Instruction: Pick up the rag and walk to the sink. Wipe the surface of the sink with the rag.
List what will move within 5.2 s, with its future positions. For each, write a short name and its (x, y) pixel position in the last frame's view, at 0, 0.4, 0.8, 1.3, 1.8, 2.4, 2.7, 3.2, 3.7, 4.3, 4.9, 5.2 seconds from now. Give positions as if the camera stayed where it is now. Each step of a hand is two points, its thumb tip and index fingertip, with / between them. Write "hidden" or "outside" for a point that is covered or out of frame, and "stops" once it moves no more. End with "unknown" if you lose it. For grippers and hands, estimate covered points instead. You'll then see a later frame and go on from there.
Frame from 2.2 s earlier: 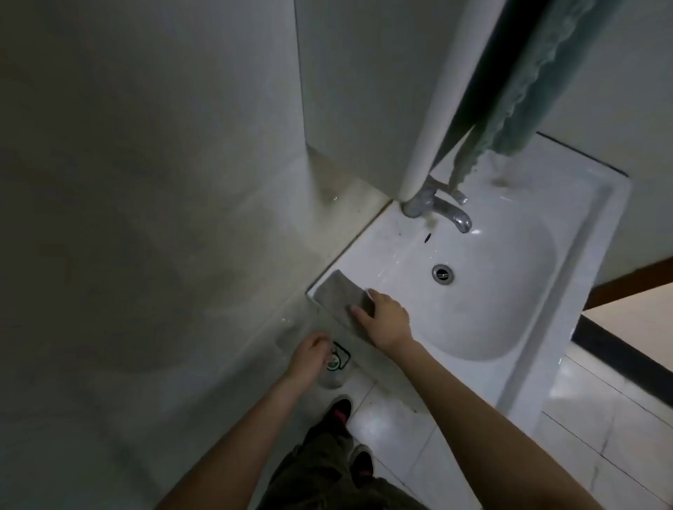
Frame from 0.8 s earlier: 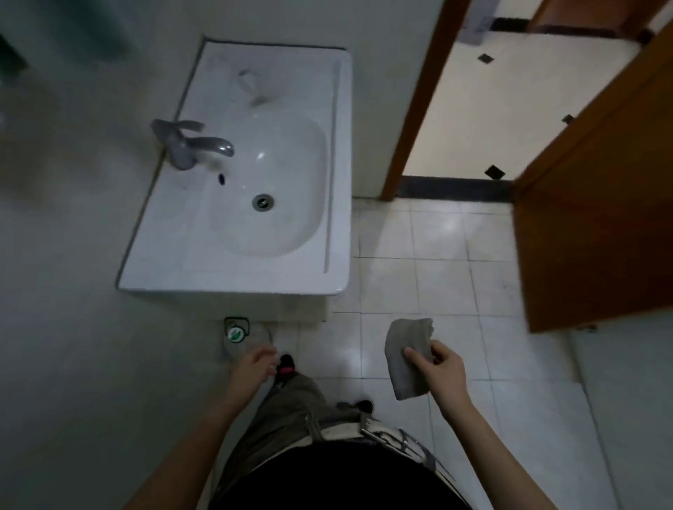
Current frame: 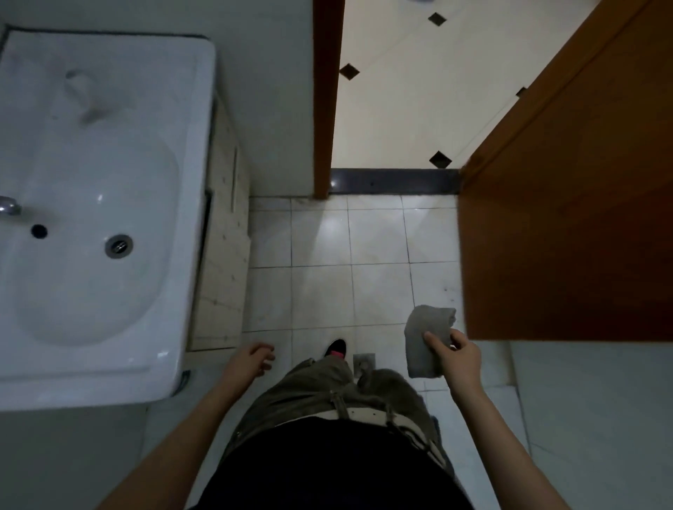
gray rag: (426, 341) (478, 228) (431, 142) (326, 96) (187, 37) (142, 83) (108, 76) (67, 118) (84, 125) (86, 80) (126, 127) (67, 118)
left hand: (266, 352)/(274, 354) (332, 243)/(340, 242) (332, 261)/(337, 257) (274, 220)/(278, 212) (166, 148)/(160, 151) (169, 166)/(188, 181) (174, 172)/(181, 180) (180, 173)/(177, 178) (178, 175)/(177, 180) stops
right hand: (426, 335)/(429, 339) (477, 225)/(480, 221) (429, 141)/(431, 143) (324, 94)/(330, 95) (188, 36)/(196, 36) (152, 93)/(126, 78) (109, 76)/(104, 73) (73, 123)/(58, 120) (72, 119)/(73, 128) (84, 79)/(72, 74) (133, 130)/(119, 137) (73, 115)/(60, 121)

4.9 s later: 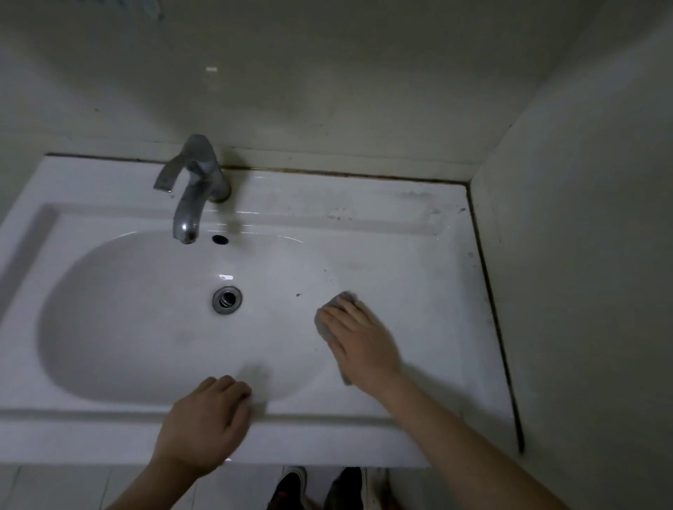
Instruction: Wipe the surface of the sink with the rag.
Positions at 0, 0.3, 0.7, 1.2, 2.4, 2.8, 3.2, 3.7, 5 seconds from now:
gray rag: (336, 321) (348, 253) (399, 312) (406, 251) (280, 365) (423, 332) (384, 251) (409, 352) hidden
left hand: (246, 405)/(247, 404) (244, 402)/(247, 398) (243, 405)/(247, 402) (239, 405)/(255, 377) (243, 401)/(248, 395) (246, 403)/(250, 401) (247, 403)/(249, 401) (246, 401)/(249, 395) unknown
right hand: (328, 334)/(325, 312) (348, 260)/(347, 244) (403, 331)/(396, 307) (393, 300)/(403, 253) (299, 379)/(275, 352) (425, 354)/(426, 324) (379, 264)/(385, 242) (410, 369)/(404, 339) unknown

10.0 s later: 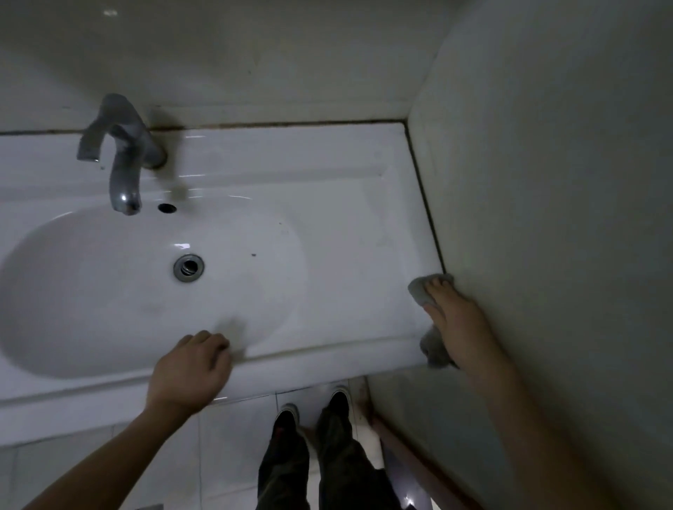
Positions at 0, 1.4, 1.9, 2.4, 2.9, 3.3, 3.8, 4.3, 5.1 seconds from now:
gray rag: (430, 302) (288, 344) (322, 340) (284, 354) (269, 363) (69, 383) (268, 356) (55, 392) (26, 395)
left hand: (224, 350)/(228, 345) (223, 348)/(228, 353) (224, 349)/(225, 356) (221, 350)/(214, 364) (75, 392)/(91, 380) (12, 398)/(37, 383) (14, 399)/(37, 382) outside/(19, 402) outside
right hand: (426, 303)/(426, 279) (259, 357)/(265, 355) (317, 341)/(310, 345) (294, 353)/(293, 352) (279, 354)/(275, 358) (19, 395)/(44, 399) (277, 353)/(281, 356) (43, 425)/(50, 394) (9, 409)/(28, 394)

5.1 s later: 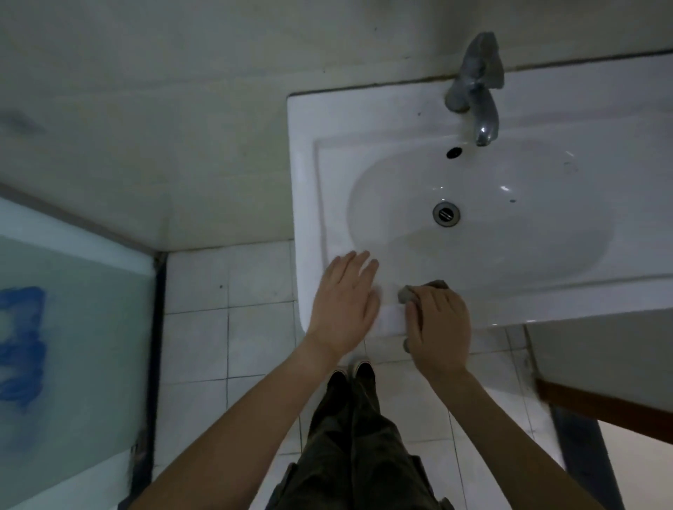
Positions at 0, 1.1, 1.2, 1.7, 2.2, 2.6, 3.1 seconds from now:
gray rag: (416, 295) (330, 194) (323, 196) (334, 222) (390, 162) (329, 170) (326, 211)
left hand: (372, 289)/(371, 263) (311, 260)/(290, 233) (311, 258)/(290, 230) stops
right hand: (413, 303)/(408, 297) (331, 173)/(333, 177) (324, 172)/(326, 171) (342, 243)/(327, 195) (396, 202)/(388, 147) (326, 168)/(327, 165) (325, 214)/(328, 184)

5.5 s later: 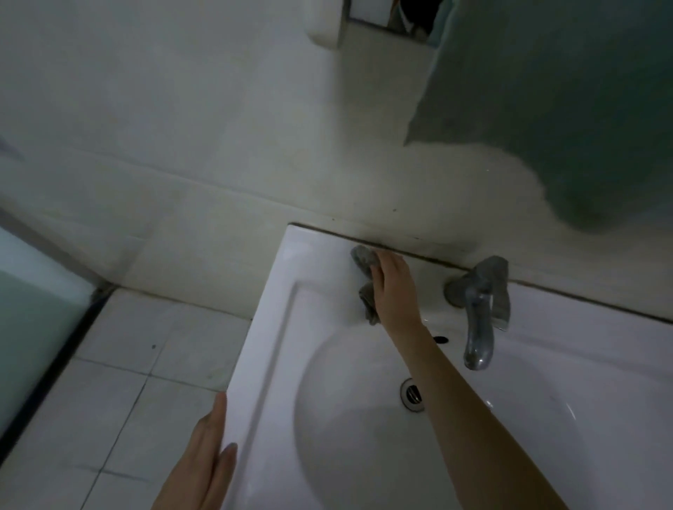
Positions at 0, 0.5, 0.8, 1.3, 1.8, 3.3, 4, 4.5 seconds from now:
gray rag: (367, 278) (414, 281) (282, 239) (414, 277) (270, 283) (520, 483) (476, 489) (323, 442)
right hand: (374, 265)/(375, 255) (410, 280)/(422, 262) (292, 255)/(288, 234) (420, 280)/(425, 261) (279, 301)/(271, 281) (518, 477)/(508, 455) (480, 497)/(459, 464) (328, 443)/(326, 410)

